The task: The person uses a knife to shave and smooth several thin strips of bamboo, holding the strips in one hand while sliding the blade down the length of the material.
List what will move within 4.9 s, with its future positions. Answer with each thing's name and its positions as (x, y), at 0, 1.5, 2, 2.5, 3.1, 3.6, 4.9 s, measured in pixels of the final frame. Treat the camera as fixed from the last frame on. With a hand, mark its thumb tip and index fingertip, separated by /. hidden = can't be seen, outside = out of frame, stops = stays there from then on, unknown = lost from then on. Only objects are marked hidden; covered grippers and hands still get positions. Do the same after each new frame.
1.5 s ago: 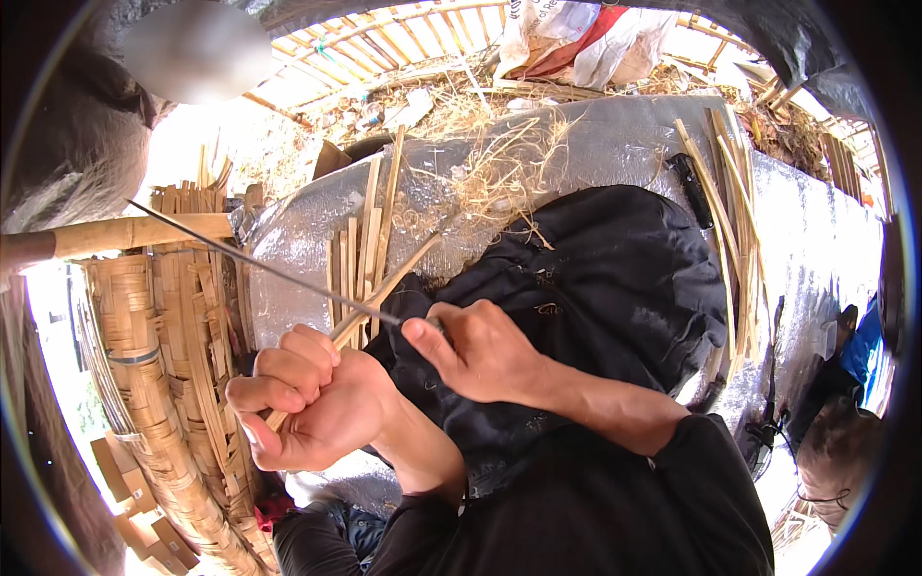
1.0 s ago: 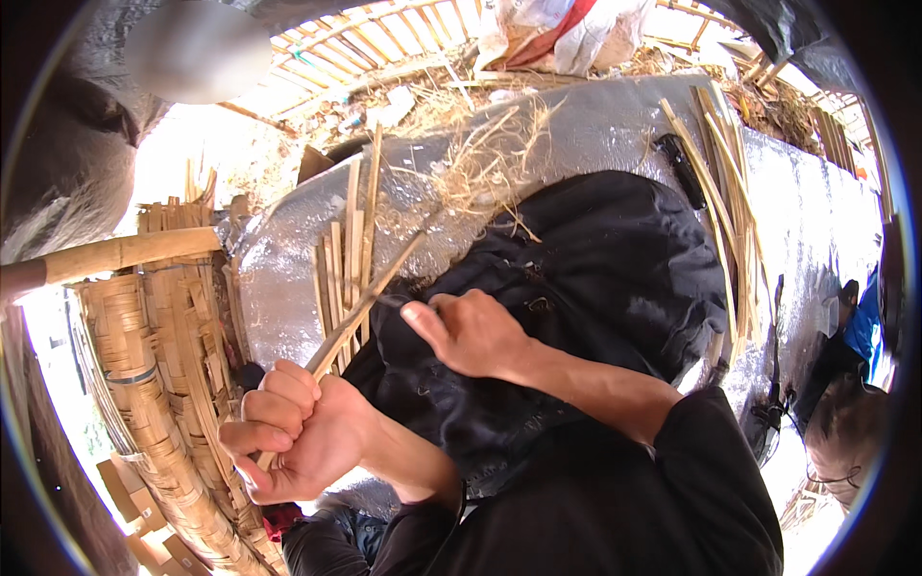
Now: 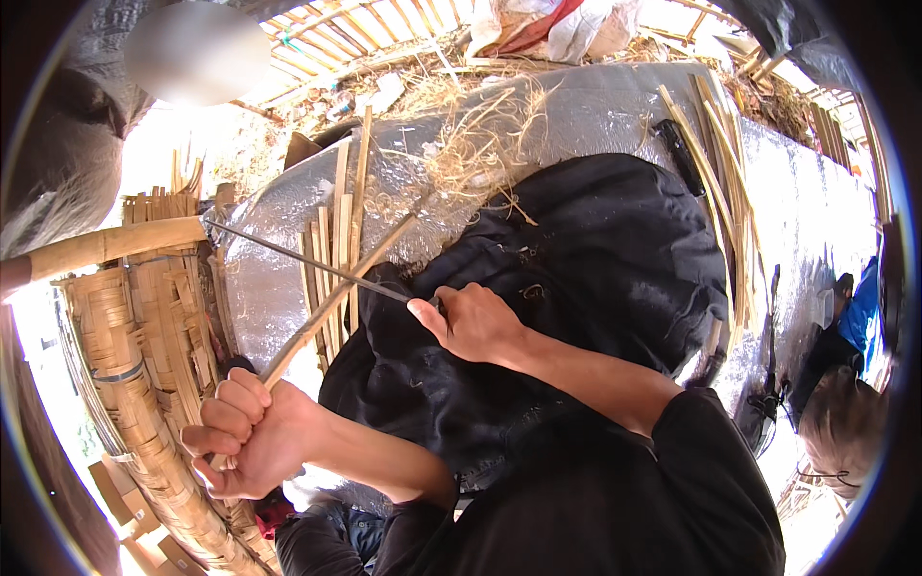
long-bladed knife: (334, 271) (348, 263) (397, 216) (311, 283) (384, 251) (282, 295) (443, 220)
thin bamboo strip: (326, 311) (324, 309) (283, 312) (303, 313) (328, 307) (313, 313) (307, 312)
left hand: (202, 462)/(238, 445) (201, 463)/(233, 449) (167, 426)/(185, 403) (190, 442)/(232, 432) (202, 447)/(244, 430) (195, 444)/(235, 438) (186, 424)/(221, 426)
right hand: (427, 288)/(458, 309) (430, 287)/(460, 308) (448, 266)/(474, 281) (398, 320)/(437, 328) (430, 286)/(458, 295) (382, 321)/(421, 323) (464, 257)/(492, 277)

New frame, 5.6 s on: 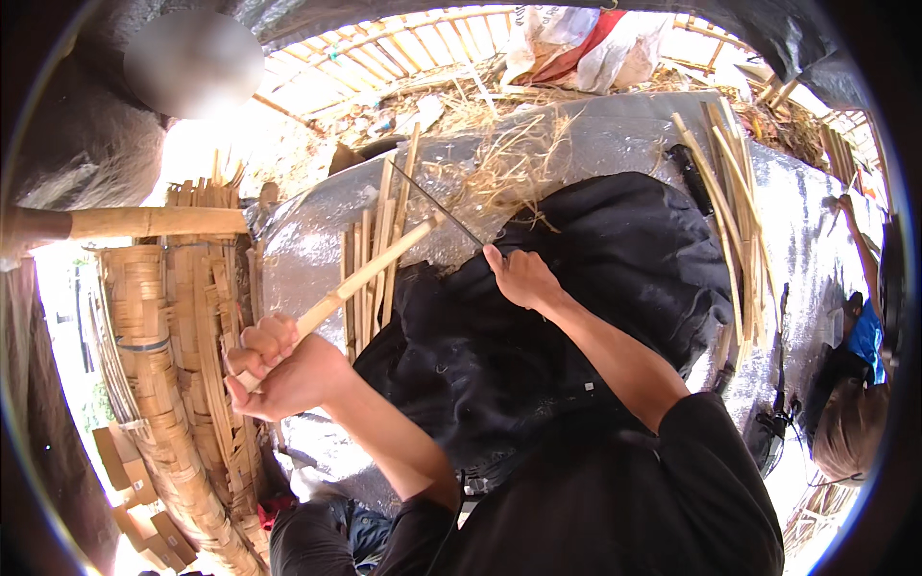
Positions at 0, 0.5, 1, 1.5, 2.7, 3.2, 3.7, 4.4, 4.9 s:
long-bladed knife: (447, 215) (354, 281) (465, 153) (402, 68) (375, 201) (469, 224) (434, 169) (431, 169) (419, 232)
thin bamboo strip: (341, 292) (353, 293) (430, 303) (414, 179) (363, 262) (393, 246) (410, 228) (373, 247) (373, 250)
left hand: (223, 377)/(265, 372) (241, 370)/(286, 364) (433, 464)/(445, 444) (297, 122)/(322, 90) (206, 344)/(272, 318) (246, 315)/(316, 292) (248, 276)/(332, 259) (221, 342)/(282, 320) (233, 347)/(294, 321)
right hand: (486, 249)/(507, 275) (418, 319)/(446, 335) (437, 220)/(459, 244) (409, 168)/(420, 166) (452, 254)/(473, 281) (481, 251)/(499, 270) (489, 235)/(493, 262) (469, 215)/(482, 255) (459, 252)/(476, 275)

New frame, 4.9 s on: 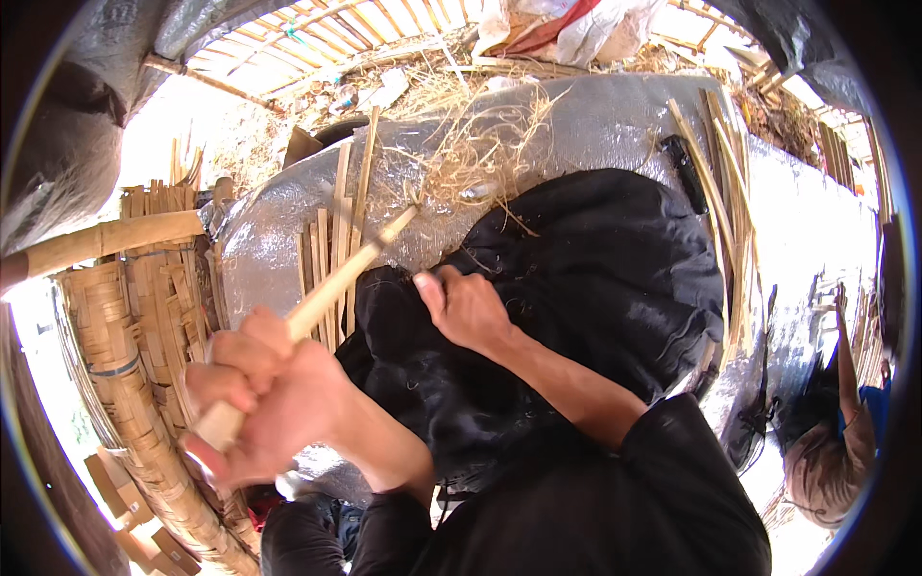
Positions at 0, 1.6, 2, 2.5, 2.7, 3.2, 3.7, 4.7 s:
long-bladed knife: (377, 242) (377, 154) (400, 155) (399, 188) (418, 228) (376, 157) (341, 163) (351, 200)
thin bamboo strip: (314, 307) (299, 294) (298, 294) (298, 299) (293, 293) (287, 307) (287, 303) (270, 298)
left hand: (182, 447)/(238, 405) (144, 407)/(204, 376) (141, 403)/(203, 370) (141, 406)/(204, 368) (138, 415)/(199, 375) (141, 403)/(203, 373) (144, 396)/(205, 367) (133, 384)/(183, 363)
right hand: (424, 266)/(444, 286) (422, 217)/(437, 245) (443, 224)/(447, 255) (433, 235)/(444, 248) (435, 240)/(443, 264) (427, 215)/(442, 245) (407, 243)/(418, 263) (406, 271)/(420, 285)

